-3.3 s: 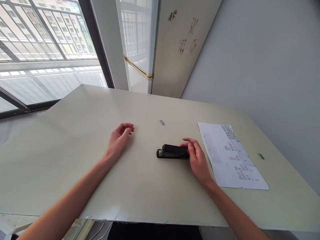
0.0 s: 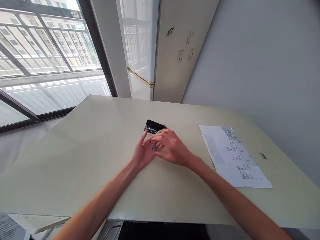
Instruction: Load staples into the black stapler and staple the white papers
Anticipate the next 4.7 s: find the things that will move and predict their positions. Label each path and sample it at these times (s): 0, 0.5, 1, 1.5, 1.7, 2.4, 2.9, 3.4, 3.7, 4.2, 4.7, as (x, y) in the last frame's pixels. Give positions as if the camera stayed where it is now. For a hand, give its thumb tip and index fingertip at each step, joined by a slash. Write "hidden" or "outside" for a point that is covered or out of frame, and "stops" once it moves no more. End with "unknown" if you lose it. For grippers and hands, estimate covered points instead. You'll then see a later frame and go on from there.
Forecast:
black stapler: (155, 127) (155, 127) (155, 127) (155, 127) (157, 124) (151, 118) stops
white printed papers: (232, 155) (232, 155) (232, 155) (232, 155) (232, 155) (222, 152) (214, 158) (169, 171) (158, 170) (153, 170) (152, 169)
wide silver staple strip: (154, 147) (208, 148) (243, 155) (272, 162) stops
left hand: (149, 130)/(160, 135) (167, 138)/(176, 144) (169, 138)/(167, 143) (153, 130)/(146, 123) (157, 130)/(148, 114) (150, 123)/(143, 115) (149, 123)/(142, 112) (160, 150)/(163, 139) (150, 156)/(155, 140) (144, 141)/(143, 132) (138, 134)/(135, 127)
right hand: (155, 151)/(150, 143) (210, 152)/(212, 145) (273, 160)/(279, 156) (267, 172)/(274, 166) (256, 173)/(254, 162) (248, 176)/(243, 162) (241, 184)/(236, 167) (212, 191)/(205, 173) (217, 172)/(209, 166) (201, 137)/(198, 139) (199, 134)/(195, 137)

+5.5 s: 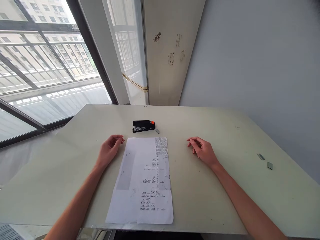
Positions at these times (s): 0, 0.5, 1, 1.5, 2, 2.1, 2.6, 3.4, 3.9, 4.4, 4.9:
black stapler: (143, 126) (143, 126) (143, 126) (144, 125) (164, 130) (178, 139) (191, 152) (188, 153) (190, 150) stops
left hand: (122, 138)/(123, 138) (123, 140)/(123, 141) (123, 139)/(124, 140) (142, 125)/(138, 119) (166, 132)/(161, 128) (179, 142)/(174, 137) (193, 156)/(189, 147) (178, 155)/(176, 153) (170, 153)/(168, 151) (170, 152)/(168, 150) (171, 152)/(170, 150)
right hand: (190, 140)/(188, 143) (191, 140)/(188, 142) (190, 139)/(187, 142) (188, 139)/(186, 144) (194, 136)/(190, 139) (197, 133)/(193, 136) (198, 133)/(193, 137) (185, 157)/(184, 151) (189, 154)/(189, 148) stops

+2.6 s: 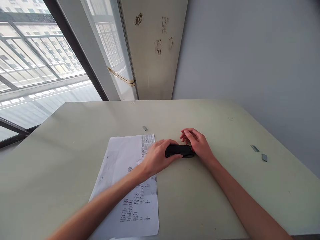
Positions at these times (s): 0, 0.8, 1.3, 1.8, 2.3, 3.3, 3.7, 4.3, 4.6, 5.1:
white printed papers: (128, 183) (128, 183) (128, 183) (128, 183) (128, 183) (128, 183) (128, 183) (128, 183) (128, 183) (120, 181)
left hand: (181, 157)/(177, 146) (164, 156)/(162, 153) (155, 154)/(153, 151) (155, 153)/(154, 151) (156, 153)/(156, 151) (155, 153)/(156, 152) (157, 153)/(157, 151) (156, 153)/(157, 152) (155, 153)/(156, 151) (150, 155)/(150, 143)
right hand: (185, 130)/(181, 134) (171, 158)/(171, 150) (176, 154)/(177, 147) (176, 153)/(178, 147) (176, 153)/(178, 147) (177, 153)/(179, 147) stops

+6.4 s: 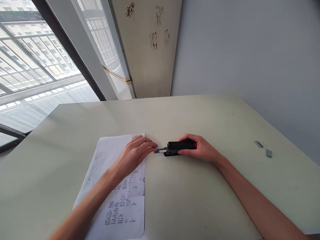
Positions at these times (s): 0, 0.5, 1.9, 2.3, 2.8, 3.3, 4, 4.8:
black stapler: (181, 147) (181, 146) (180, 147) (180, 147) (180, 147) (180, 147) (180, 147) (179, 157)
small silver staple strip: (157, 148) (161, 150) (160, 151) (160, 151) (159, 152) (161, 151) (161, 150) (163, 164)
left hand: (155, 148)/(159, 146) (157, 151)/(162, 150) (159, 152)/(161, 152) (160, 153)/(160, 151) (160, 153)/(161, 151) (158, 150)/(160, 151) (160, 151)/(161, 150) (164, 168)/(163, 164)
right hand: (179, 152)/(178, 146) (178, 152)/(178, 146) (178, 153)/(178, 146) (178, 153)/(178, 145) (178, 153)/(178, 145) (178, 152)/(178, 146) (178, 153)/(178, 146) (178, 162)/(175, 155)

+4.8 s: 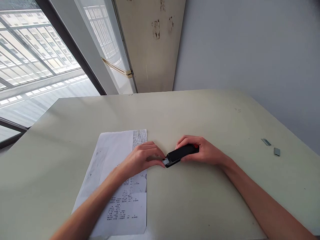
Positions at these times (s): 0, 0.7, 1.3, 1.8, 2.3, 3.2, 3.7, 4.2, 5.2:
black stapler: (182, 154) (178, 158) (176, 161) (177, 161) (179, 154) (177, 153) (177, 155) (169, 157) (168, 156)
white printed papers: (117, 180) (117, 180) (121, 190) (132, 191) (139, 193) (142, 192) (139, 194) (143, 192) (143, 192)
left hand: (166, 165)/(165, 161) (163, 167)/(160, 155) (133, 131)/(128, 136) (143, 133)/(142, 140) (145, 135)/(144, 141) (144, 134)/(144, 137) (159, 195)/(169, 172) (163, 194)/(171, 171) (164, 197)/(171, 171)
right hand: (181, 159)/(178, 152) (175, 165)/(173, 158) (174, 167)/(173, 159) (175, 167)/(173, 158) (174, 159)/(174, 151) (173, 159)/(174, 151) (175, 135)/(170, 137) (160, 138)/(159, 135) (160, 140)/(161, 135)

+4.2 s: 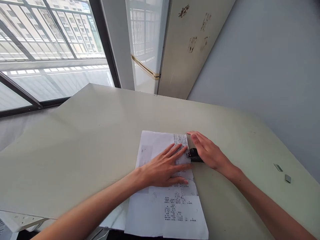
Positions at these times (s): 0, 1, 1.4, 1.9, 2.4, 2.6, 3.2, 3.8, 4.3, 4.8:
black stapler: (195, 155) (191, 155) (194, 155) (193, 155) (191, 155) (192, 155) (191, 155) (191, 155) (188, 154) (189, 155)
right hand: (192, 136)/(185, 134) (189, 138)/(185, 135) (192, 137)/(187, 135) (190, 138)/(186, 135) (190, 138)/(185, 135) (190, 137)/(185, 136) (189, 138)/(184, 136) (189, 138)/(185, 136) stops

